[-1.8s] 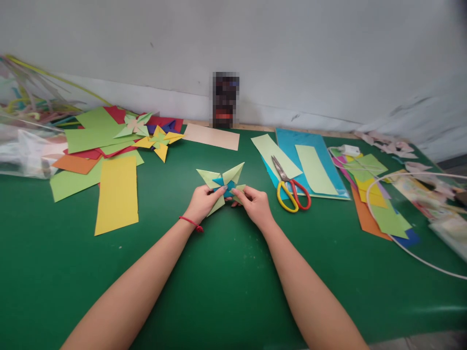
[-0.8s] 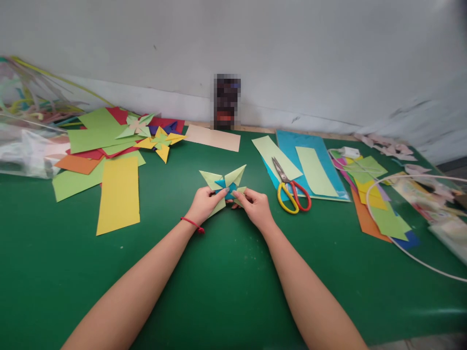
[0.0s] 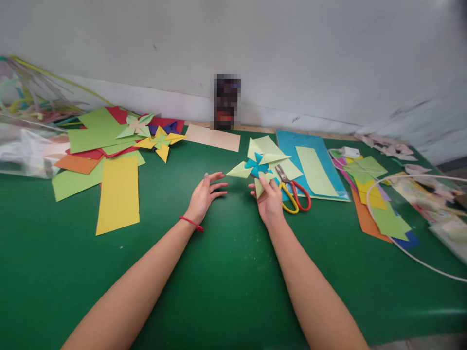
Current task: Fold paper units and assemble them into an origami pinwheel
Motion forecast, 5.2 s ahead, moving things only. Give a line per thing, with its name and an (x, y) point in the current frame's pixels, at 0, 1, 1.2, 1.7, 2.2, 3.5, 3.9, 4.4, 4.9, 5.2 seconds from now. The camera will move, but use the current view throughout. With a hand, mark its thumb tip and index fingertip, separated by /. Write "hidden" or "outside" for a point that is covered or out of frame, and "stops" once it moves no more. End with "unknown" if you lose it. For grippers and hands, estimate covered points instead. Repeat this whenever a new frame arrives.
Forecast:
light green and blue origami pinwheel: (258, 166) (225, 183) stops
left hand: (209, 173)/(223, 174) (227, 187)/(229, 182) (228, 188)/(228, 184) (226, 186)/(227, 181) (225, 184)/(226, 181) (224, 183)/(227, 181) (226, 184)/(228, 181) (222, 182)/(226, 182) (226, 184)/(229, 181) (227, 186)/(228, 183)
right hand: (260, 178)/(260, 175) (241, 197)/(227, 184) (241, 199)/(226, 184) (238, 199)/(233, 187) (235, 198)/(235, 186) (242, 188)/(239, 187) (238, 190)/(236, 185) (239, 191)/(234, 186) (236, 192)/(236, 190) (237, 191)/(236, 190)

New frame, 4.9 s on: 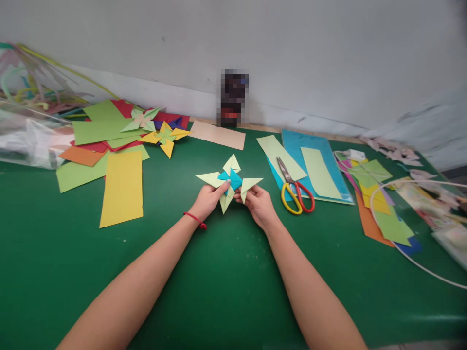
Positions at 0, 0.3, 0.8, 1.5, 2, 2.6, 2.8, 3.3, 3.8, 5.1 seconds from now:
left hand: (231, 181)/(234, 179) (232, 184)/(233, 180) (231, 184)/(232, 178) (232, 184)/(229, 178) (233, 185)/(230, 178) (231, 185)/(230, 178) (232, 186)/(231, 177) (232, 186)/(231, 179) (232, 187)/(229, 179) (236, 195)/(236, 191)

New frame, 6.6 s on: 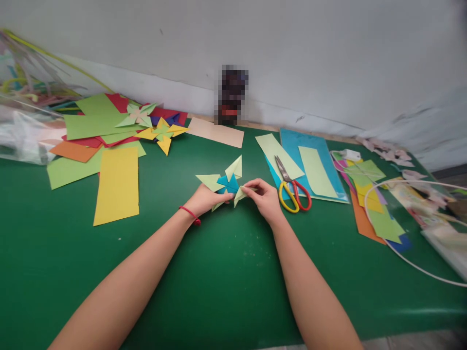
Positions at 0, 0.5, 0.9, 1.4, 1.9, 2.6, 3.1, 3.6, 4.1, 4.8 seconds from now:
left hand: (235, 196)/(231, 188) (234, 197)/(232, 188) (234, 200)/(233, 193) (236, 197)/(233, 192) (235, 194)/(231, 189) (235, 196)/(232, 190) (236, 187)/(235, 190) (235, 183)/(233, 187) (235, 187)/(234, 189) (235, 195)/(233, 184)
right hand: (244, 189)/(245, 188) (240, 199)/(238, 190) (235, 207)/(239, 197) (242, 193)/(247, 196) (242, 191)/(238, 190) (240, 189)/(237, 190) (239, 190)/(238, 192) (243, 189)/(242, 187) (238, 192)/(243, 193) (239, 192)/(244, 193)

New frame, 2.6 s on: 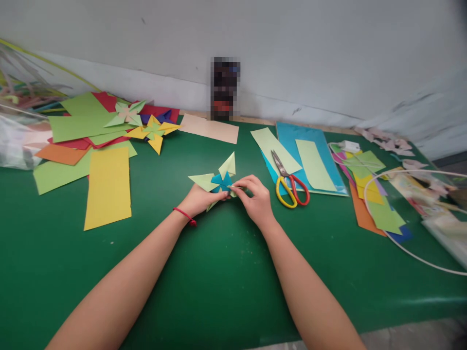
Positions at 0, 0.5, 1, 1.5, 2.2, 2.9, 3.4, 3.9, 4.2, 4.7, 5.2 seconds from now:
light green and blue origami pinwheel: (222, 183) (223, 182) (223, 181) (224, 182) (224, 182) (228, 191) (246, 170) (233, 172) (226, 164) (240, 178) (239, 179)
left hand: (230, 194)/(227, 188) (230, 185)/(229, 187) (229, 181)/(228, 185) (229, 185)/(229, 187) (229, 193)/(228, 181) (231, 204)/(234, 191) (226, 181)/(227, 172) (233, 188)/(232, 185) (224, 179)/(225, 179) (229, 182)/(231, 185) (228, 181)/(231, 190)
right hand: (234, 187)/(232, 188) (233, 188)/(233, 190) (238, 186)/(237, 185) (233, 190)/(238, 191) (234, 190)/(239, 191) (234, 193)/(233, 184) (253, 173)/(253, 168) (238, 181)/(238, 177) (254, 174)/(247, 168) (237, 184)/(235, 182) (238, 183)/(238, 177)

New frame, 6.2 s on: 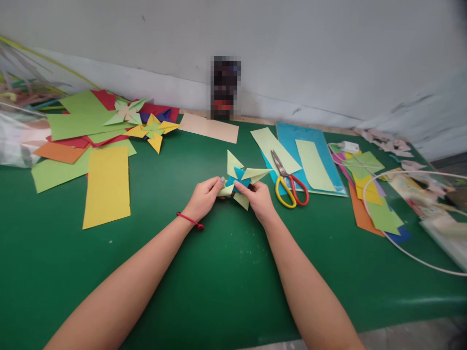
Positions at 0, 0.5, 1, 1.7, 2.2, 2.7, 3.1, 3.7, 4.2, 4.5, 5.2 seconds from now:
left hand: (226, 179)/(226, 194) (225, 181)/(226, 184) (224, 181)/(224, 189) (232, 190)/(228, 192) (231, 188)/(227, 192) (233, 194)/(225, 196) (232, 193)/(229, 197) (233, 194)/(231, 197) (232, 196)/(231, 198) (234, 193)/(231, 201) (229, 186)/(222, 194)

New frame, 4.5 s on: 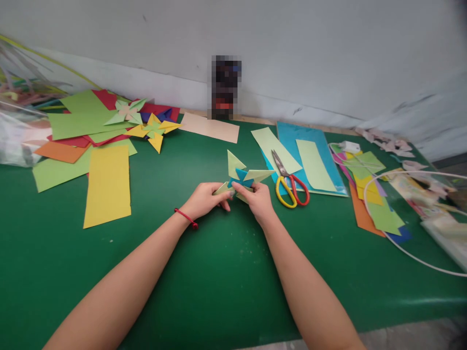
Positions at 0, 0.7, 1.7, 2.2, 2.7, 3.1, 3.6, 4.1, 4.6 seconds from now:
light green and blue origami pinwheel: (240, 180) (236, 182) (242, 179) (246, 177) stops
left hand: (234, 193)/(231, 200) (229, 186)/(222, 193) (229, 182)/(227, 194) (229, 183)/(227, 192) (228, 184)/(222, 197) (227, 182)/(221, 197) (226, 180)/(218, 198) (225, 180)/(221, 197) (228, 184)/(222, 198)
right hand: (235, 185)/(233, 182) (232, 188)/(230, 184) (236, 184)/(234, 182) (239, 180)/(237, 180) (239, 181)/(237, 179) stops

